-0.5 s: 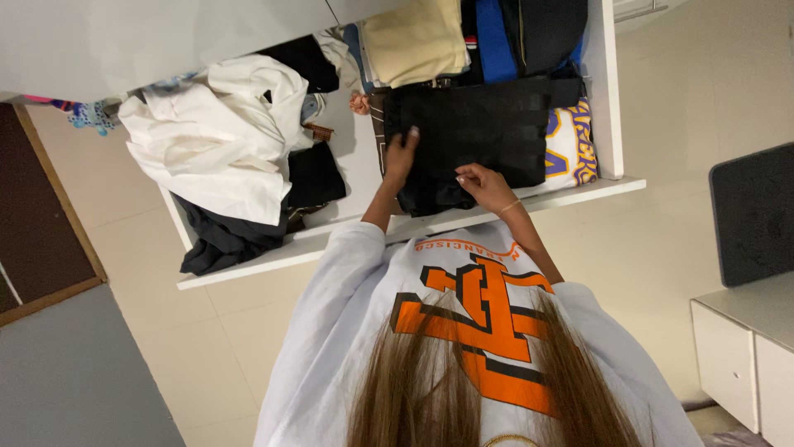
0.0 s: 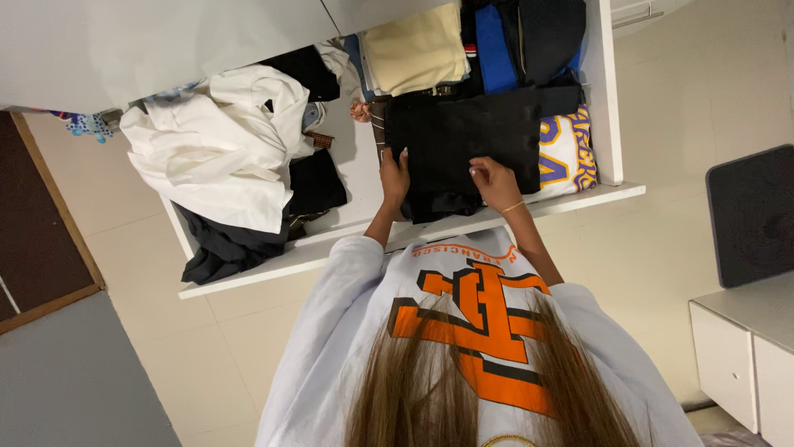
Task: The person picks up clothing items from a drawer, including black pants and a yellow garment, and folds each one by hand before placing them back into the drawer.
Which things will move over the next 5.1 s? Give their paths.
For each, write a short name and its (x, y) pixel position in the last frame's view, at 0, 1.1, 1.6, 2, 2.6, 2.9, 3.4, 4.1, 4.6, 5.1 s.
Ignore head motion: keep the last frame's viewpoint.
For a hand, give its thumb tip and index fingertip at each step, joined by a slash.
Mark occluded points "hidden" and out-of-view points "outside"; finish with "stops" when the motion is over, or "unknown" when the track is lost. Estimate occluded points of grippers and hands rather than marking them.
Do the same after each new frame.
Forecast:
black folded pants: (463, 140) (477, 140) (442, 150) (436, 154) (439, 154) (435, 157) (426, 160) (431, 159) stops
left hand: (405, 150)/(395, 148) (474, 158)/(469, 131) (421, 141)/(423, 138) (413, 144)/(397, 134) (436, 147)/(421, 137) (443, 143)/(420, 135) (395, 143)/(409, 140) (401, 144)/(392, 138) (410, 151)/(393, 143) (408, 165)/(380, 167)
right hand: (470, 172)/(471, 163) (521, 136)/(534, 122) (423, 182)/(425, 157) (422, 182)/(421, 151) (449, 155)/(477, 144) (433, 159)/(449, 150) (462, 122)/(455, 117) (454, 155)/(452, 142) (458, 160)/(465, 147) (461, 184)/(477, 176)

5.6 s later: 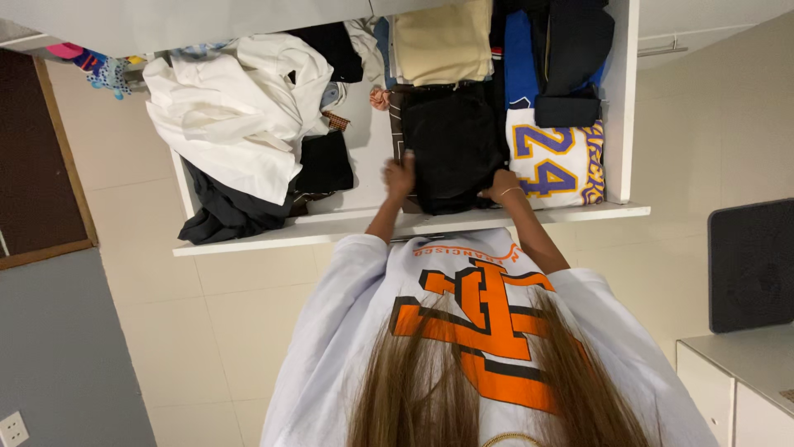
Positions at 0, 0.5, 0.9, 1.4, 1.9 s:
left hand: (420, 151)/(392, 158) (421, 165)/(412, 175) (430, 173)/(418, 174) (413, 176)/(392, 158) (348, 132)/(330, 110)
right hand: (479, 194)/(497, 182) (456, 199)/(428, 160) (462, 208)/(451, 162) (432, 184)/(444, 143) (351, 132)/(356, 91)

